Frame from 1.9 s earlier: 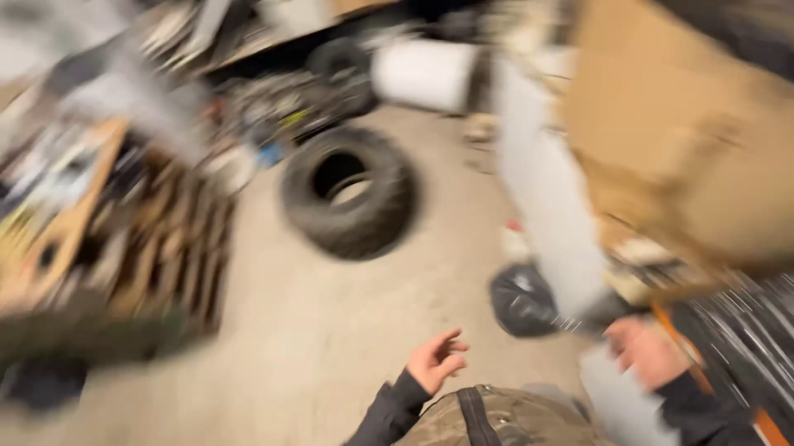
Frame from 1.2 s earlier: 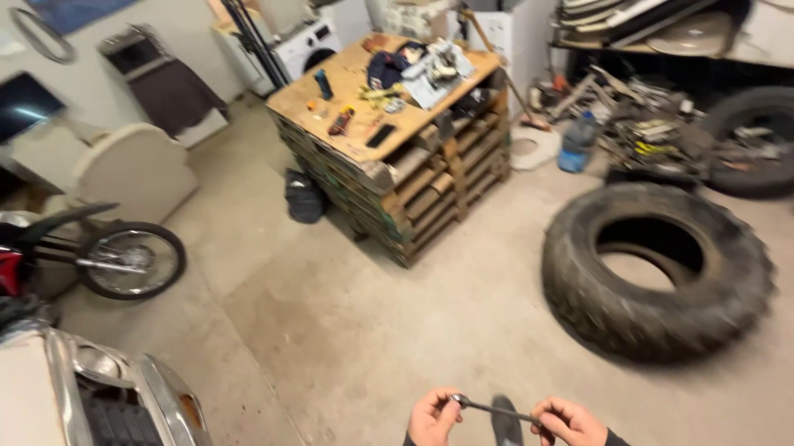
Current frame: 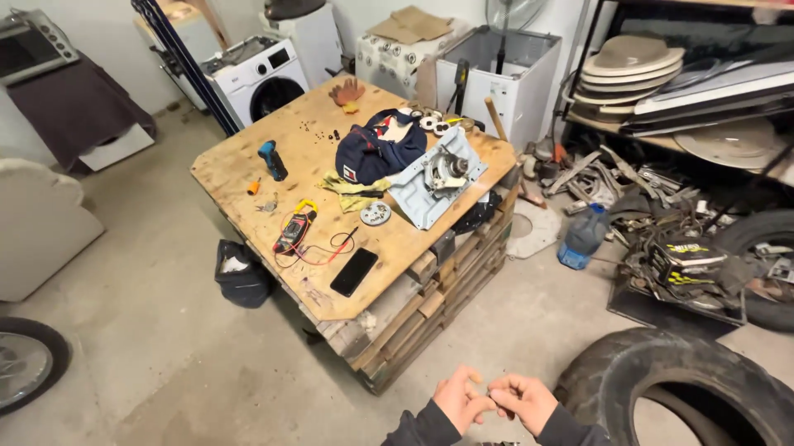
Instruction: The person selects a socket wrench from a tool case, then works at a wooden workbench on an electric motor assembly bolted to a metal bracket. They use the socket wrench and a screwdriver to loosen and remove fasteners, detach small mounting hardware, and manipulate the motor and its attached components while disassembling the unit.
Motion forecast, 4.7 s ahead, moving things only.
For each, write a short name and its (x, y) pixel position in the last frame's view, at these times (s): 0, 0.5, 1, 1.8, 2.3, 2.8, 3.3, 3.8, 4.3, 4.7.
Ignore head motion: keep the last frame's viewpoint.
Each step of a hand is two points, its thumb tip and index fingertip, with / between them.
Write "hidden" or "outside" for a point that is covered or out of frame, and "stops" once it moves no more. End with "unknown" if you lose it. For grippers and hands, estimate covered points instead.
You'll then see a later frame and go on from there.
silver combination wrench: (488, 395) (483, 279) (467, 257) (446, 230) (446, 227) (437, 229) (433, 230) (449, 232) (459, 233) (463, 238)
motor assembly on pale blue metal bracket: (439, 175) (439, 175) (439, 175) (439, 175) (439, 175) (439, 175) (439, 175) (451, 188) (462, 196) (468, 204)
left hand: (489, 397)/(480, 382) (482, 282)/(480, 281) (458, 254)/(459, 251) (444, 240)/(438, 226) (444, 231)/(444, 231) (428, 233)/(429, 229) (433, 240)/(431, 230) (446, 238)/(449, 223) (457, 238)/(464, 228) (459, 243)/(466, 234)
right hand: (495, 390)/(489, 390) (489, 275)/(490, 285) (479, 261)/(477, 263) (456, 225)/(455, 228) (452, 222)/(449, 224) (448, 230)/(448, 232) (455, 208)/(452, 200) (471, 198)/(468, 171) (478, 210)/(480, 178) (484, 215)/(487, 185)

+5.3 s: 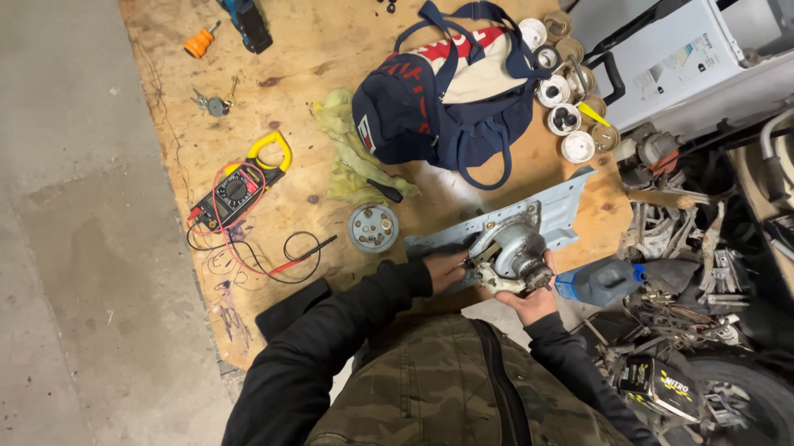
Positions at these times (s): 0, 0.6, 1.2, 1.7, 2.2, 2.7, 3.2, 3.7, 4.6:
silver combination wrench: (463, 265) (443, 269) (422, 273) hidden hidden hidden hidden (439, 265) hidden
motor assembly on pale blue metal bracket: (507, 243) (502, 245) (507, 237) (507, 237) (507, 237) (507, 237) (507, 237) (507, 237) (499, 227)
left hand: (465, 273)/(476, 254) (467, 308)/(471, 253) (410, 283)/(410, 273) (412, 289)/(415, 285) (411, 292)/(412, 286) (414, 295)/(416, 288) (416, 299)/(415, 297) (418, 291)/(423, 266) (453, 254)/(459, 244)
right hand: (498, 293)/(548, 251) (498, 293)/(523, 262) (447, 304)/(431, 278) (357, 291)/(326, 270) (366, 309)/(329, 286) (363, 304)/(330, 285) (375, 309)/(341, 293) (441, 320)/(432, 313) (518, 233)/(538, 207)

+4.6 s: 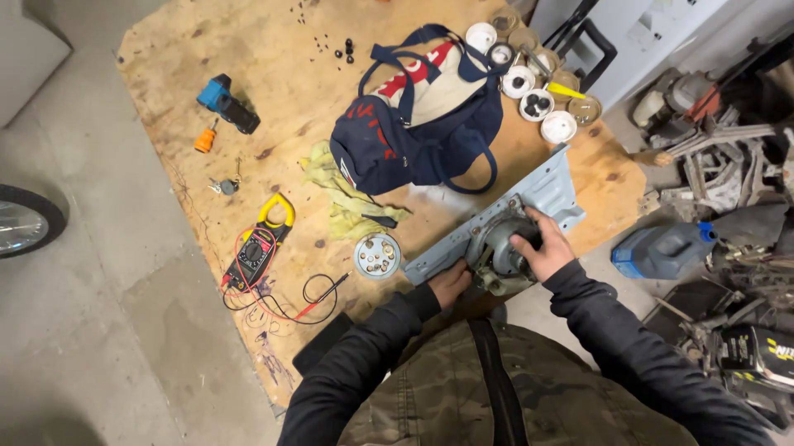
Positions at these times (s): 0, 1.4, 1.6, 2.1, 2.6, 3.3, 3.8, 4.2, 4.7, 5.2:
motor assembly on pale blue metal bracket: (502, 237) (495, 244) (492, 242) (498, 239) (492, 247) (487, 249) (490, 245) (492, 242) (495, 240) (503, 240)
left hand: (470, 273)/(475, 263) (471, 316)/(462, 270) (472, 300)/(469, 264) (473, 317)/(466, 265) (469, 335)/(467, 272) (467, 330)/(455, 271) (471, 302)/(471, 281) (464, 329)/(460, 268) (472, 326)/(463, 260) (486, 319)/(471, 262)
right hand: (514, 239)/(529, 209) (507, 249)/(518, 219) (505, 245)/(517, 214) (508, 245)/(520, 214) (503, 253)/(514, 222) (499, 255)/(510, 224) (499, 248)/(510, 219) (499, 247)/(510, 217) (500, 245)/(512, 213) (497, 292)/(499, 284)

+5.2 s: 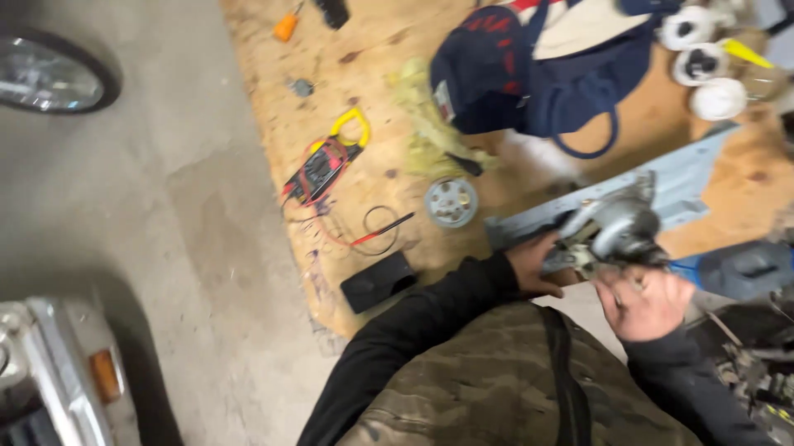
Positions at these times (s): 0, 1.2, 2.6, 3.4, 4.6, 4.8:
silver combination wrench: hidden hidden hidden (541, 248) (562, 252) (576, 252)
motor assembly on pale blue metal bracket: (610, 216) (604, 200) (621, 205) (672, 216) stops
left hand: (561, 295)/(562, 230) (547, 284)/(546, 217) (552, 287)/(552, 221) (593, 295)/(580, 230) (628, 296)/(623, 243) (632, 292)/(653, 283)
right hand: (598, 276)/(606, 268) (591, 275)/(597, 275) (602, 340)/(605, 349) (599, 382)/(600, 382) (594, 369)/(598, 365) (590, 365)/(596, 359)

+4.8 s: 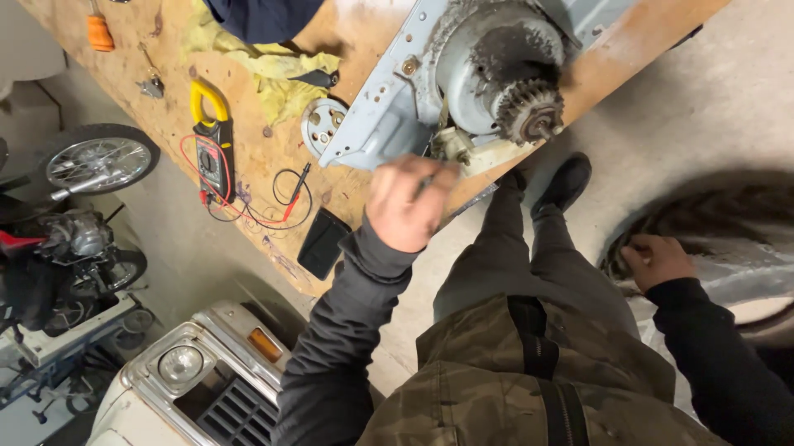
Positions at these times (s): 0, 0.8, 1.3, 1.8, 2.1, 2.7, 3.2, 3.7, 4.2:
motor assembly on pale blue metal bracket: (489, 67) (489, 67) (489, 67) (489, 67) (489, 67) (489, 67) (518, 51) (540, 62) (540, 62)
left hand: (446, 183)/(449, 166) (458, 175)/(456, 169) (436, 274)/(428, 274) (424, 208)/(415, 207) (426, 211)/(427, 205) (430, 212)/(427, 207) (435, 212)/(430, 207) (441, 219)/(436, 210) (450, 220)/(442, 208)
right hand: (625, 251)/(639, 240) (623, 258)/(636, 248) (643, 259)/(658, 250) (600, 244)/(614, 232) (570, 234)/(582, 221) (528, 155)/(534, 151) (513, 144)/(528, 144) (524, 148)/(534, 168) (672, 233)/(674, 242)

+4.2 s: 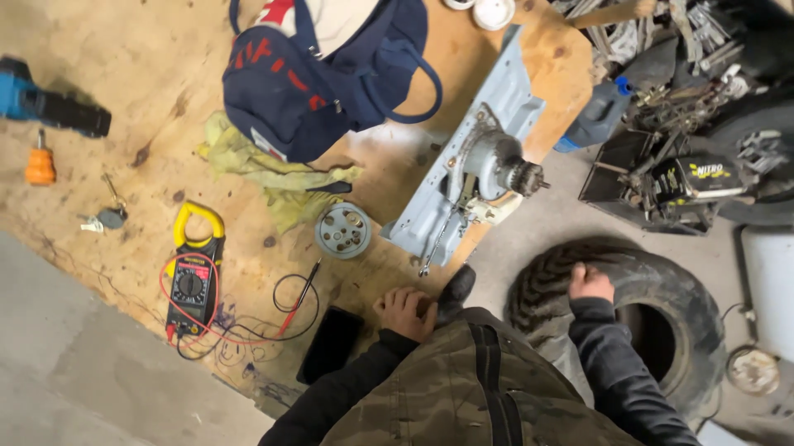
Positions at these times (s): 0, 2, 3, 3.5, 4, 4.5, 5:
left hand: (433, 305)/(424, 296) (624, 426)/(640, 428) (640, 432)/(645, 418) (694, 419)/(697, 405) (677, 413)/(679, 397) (659, 406)/(665, 396) (658, 403)/(663, 390)
right hand: (579, 262)/(581, 268) outside outside outside outside outside outside

